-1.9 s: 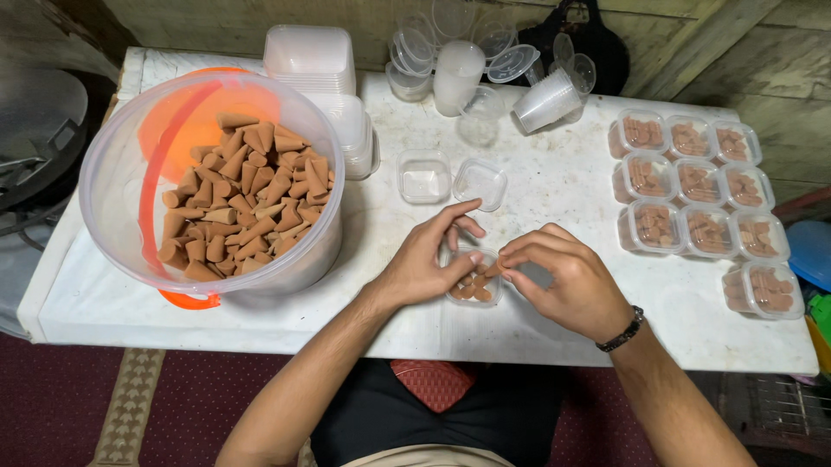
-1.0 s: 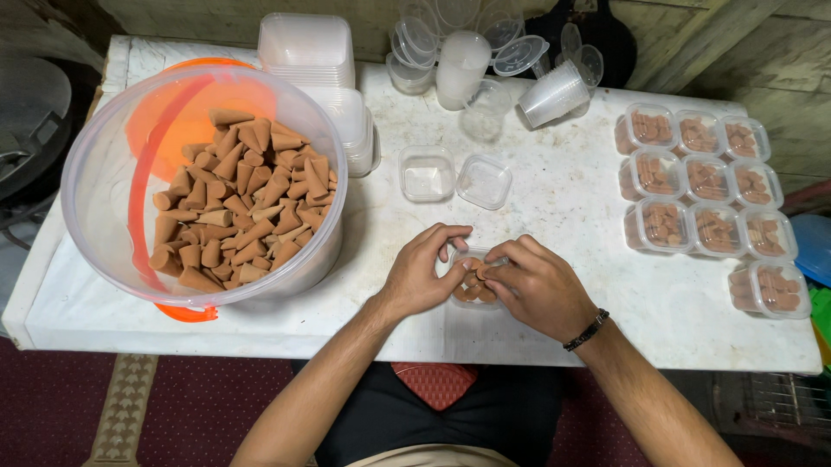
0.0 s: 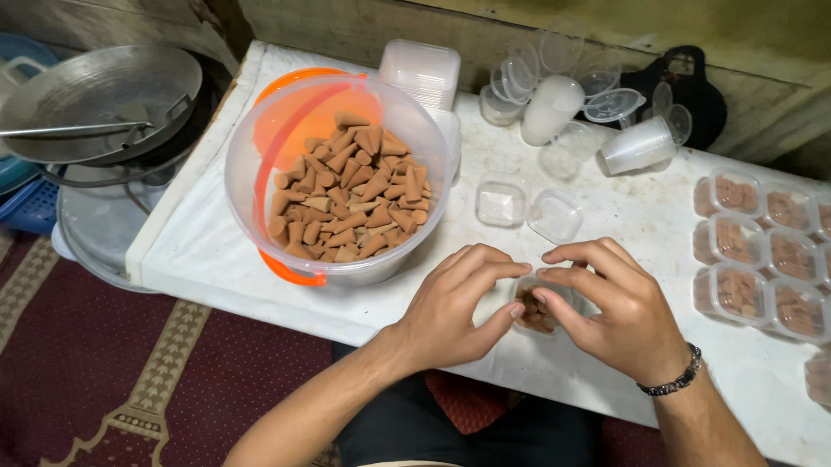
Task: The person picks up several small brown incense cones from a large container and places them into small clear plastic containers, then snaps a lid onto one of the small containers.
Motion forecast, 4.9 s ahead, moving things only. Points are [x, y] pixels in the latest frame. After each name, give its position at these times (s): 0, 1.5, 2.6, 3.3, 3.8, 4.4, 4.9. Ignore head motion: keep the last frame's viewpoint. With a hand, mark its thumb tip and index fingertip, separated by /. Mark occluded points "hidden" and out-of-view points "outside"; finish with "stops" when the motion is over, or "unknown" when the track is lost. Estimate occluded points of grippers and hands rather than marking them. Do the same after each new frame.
brown incense cone: hidden hidden hidden hidden [491, 236] [573, 323] [537, 301]
left hand: [519, 301]/[530, 269] [388, 222]/[374, 202] [369, 196]/[356, 205] [354, 213]/[344, 215] [479, 245]/[483, 250] [567, 322]/[572, 327] [513, 288]/[522, 270]
right hand: [541, 283]/[536, 280] [392, 148]/[377, 128] [423, 120]/[423, 92] [421, 127]/[419, 87] [558, 196]/[546, 171] [591, 328]/[597, 323] [543, 312]/[541, 308]

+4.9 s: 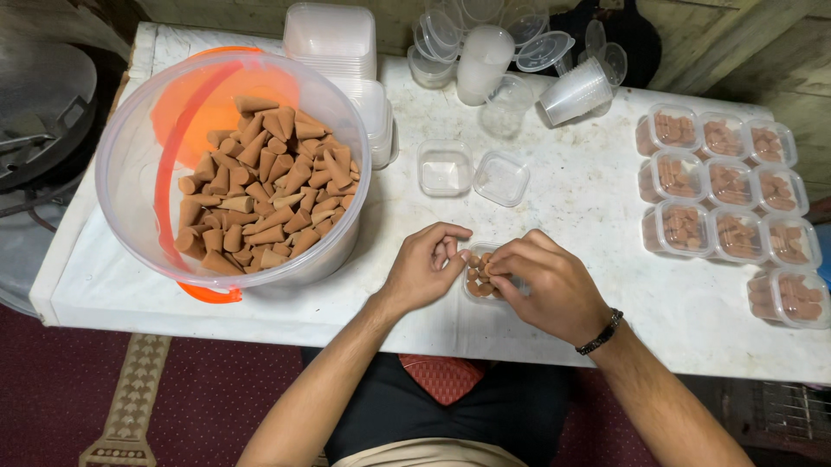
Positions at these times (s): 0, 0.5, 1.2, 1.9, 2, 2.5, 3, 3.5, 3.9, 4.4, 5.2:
left hand: [464, 256]/[471, 236] [464, 256]/[471, 237] [463, 255]/[468, 234] [238, 192]/[247, 172] [234, 171]/[243, 155] [307, 156]/[308, 139] [314, 166]/[315, 156] [320, 154]/[308, 140] [308, 145]/[299, 136] [354, 157]/[341, 148] [508, 288]/[522, 247]
right hand: [494, 276]/[492, 273] [487, 284]/[488, 284] [497, 279]/[496, 271] [324, 135]/[305, 133] [326, 113]/[288, 91] [348, 90]/[335, 50] [348, 90]/[335, 51] [348, 91]/[334, 52] [348, 89]/[336, 51] [348, 89]/[336, 49] [554, 259]/[550, 251]

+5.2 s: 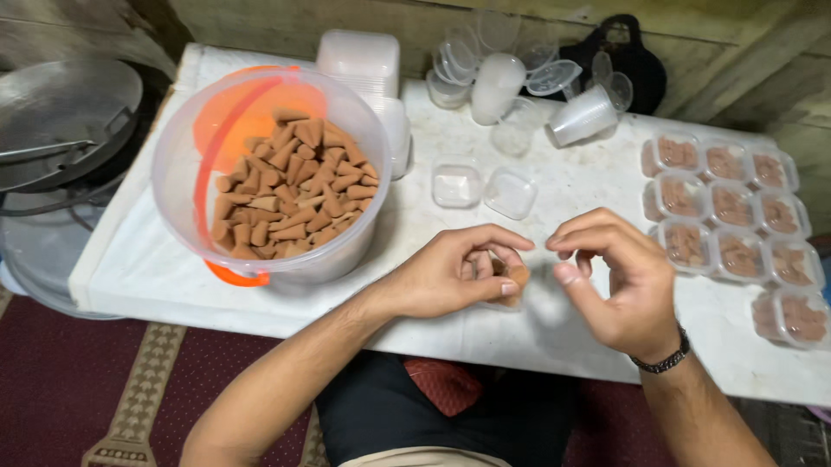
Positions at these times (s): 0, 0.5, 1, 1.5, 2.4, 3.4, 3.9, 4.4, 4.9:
left hand: [515, 288]/[530, 250] [516, 297]/[525, 220] [487, 271]/[489, 234] [490, 278]/[495, 237] [488, 282]/[493, 236] [383, 247]/[383, 197] [283, 194]/[280, 187] [260, 189]/[269, 186] [266, 183]/[268, 177]
right hand: [558, 258]/[555, 251] [530, 292]/[527, 292] [511, 299]/[511, 296] [540, 301]/[522, 298] [543, 303]/[518, 299] [449, 201]/[408, 209] [322, 156]/[306, 151] [330, 188]/[329, 186] [330, 202]/[336, 200]

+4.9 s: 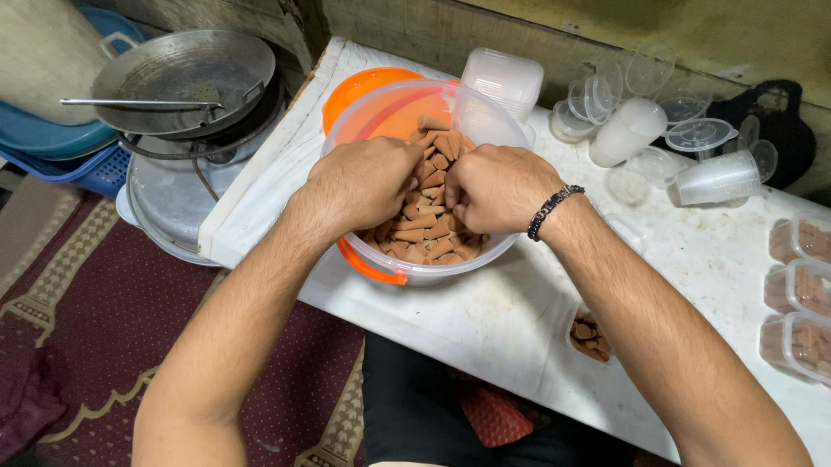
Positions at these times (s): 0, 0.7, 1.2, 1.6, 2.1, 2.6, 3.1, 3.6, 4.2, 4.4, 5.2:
brown incense cone: hidden [630, 326] [636, 336] [637, 340] [636, 336] [601, 345] [595, 343] [594, 346] [595, 343] [594, 342] hidden
left hand: [407, 182]/[406, 176] [617, 336]/[616, 311] [634, 353]/[642, 336] [646, 345]/[643, 327] [604, 342]/[608, 289] [574, 340]/[586, 284] [571, 333]/[583, 283] [575, 333]/[585, 285] [582, 324]/[599, 293] [584, 322]/[607, 296] [588, 330]/[604, 288]
right hand: [458, 213]/[461, 211] [649, 329]/[640, 326] [664, 357]/[663, 335] [642, 350]/[654, 337] [653, 352]/[655, 334] [614, 355]/[608, 353] [600, 354]/[596, 351] [613, 358]/[595, 351] [607, 361]/[595, 352] [597, 370]/[593, 353] [615, 357]/[612, 338]

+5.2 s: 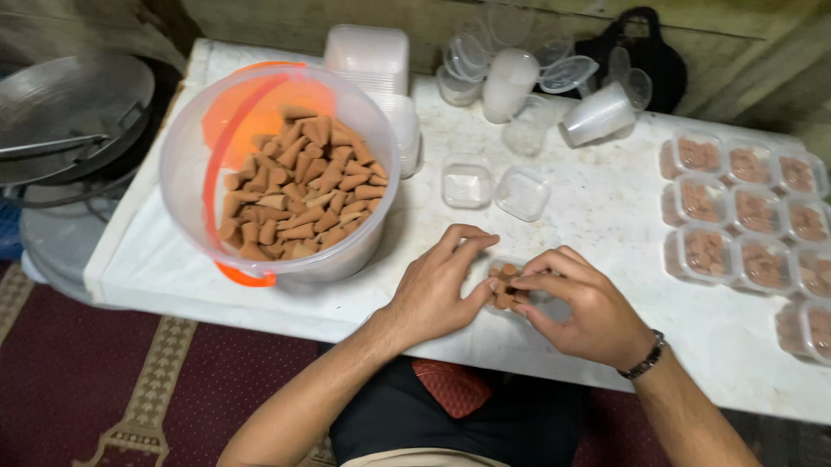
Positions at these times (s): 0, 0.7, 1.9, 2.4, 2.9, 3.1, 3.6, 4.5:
brown incense cone: hidden hidden [505, 299] [546, 284] [546, 289] [566, 281] [525, 297] hidden
left hand: [488, 285]/[495, 242] [307, 247]/[304, 235] [472, 310]/[494, 294] [544, 300]/[541, 279] [544, 301]/[544, 278] [504, 259]/[510, 242] [500, 270]/[506, 249] [506, 300]/[513, 253]
right hand: [517, 305]/[511, 288] [315, 150]/[288, 122] [544, 225]/[529, 201] [557, 310]/[550, 285] [552, 301]/[545, 285] [570, 294]/[576, 278] [532, 309]/[530, 312] [549, 318]/[528, 313]

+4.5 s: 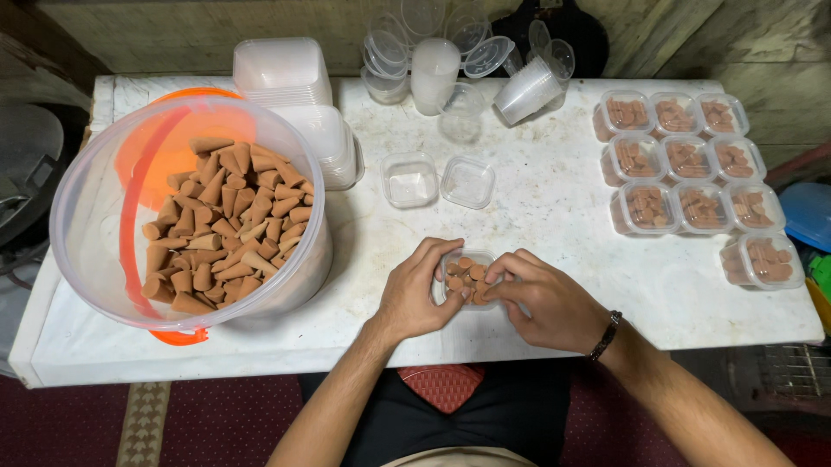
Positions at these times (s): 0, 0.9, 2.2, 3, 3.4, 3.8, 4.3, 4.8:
left hand: [463, 294]/[461, 245] [455, 287]/[459, 239] [451, 281]/[453, 236] [449, 269]/[446, 234] [414, 249]/[434, 241] [440, 235]/[451, 231] [445, 235]/[461, 216] [444, 232]/[460, 210]
right hand: [507, 303]/[486, 302] [512, 293]/[486, 292] [487, 291]/[471, 290] [492, 242]/[504, 256] [481, 213]/[481, 207] [486, 215]/[483, 218] [480, 208]/[483, 213] [477, 207]/[481, 213]

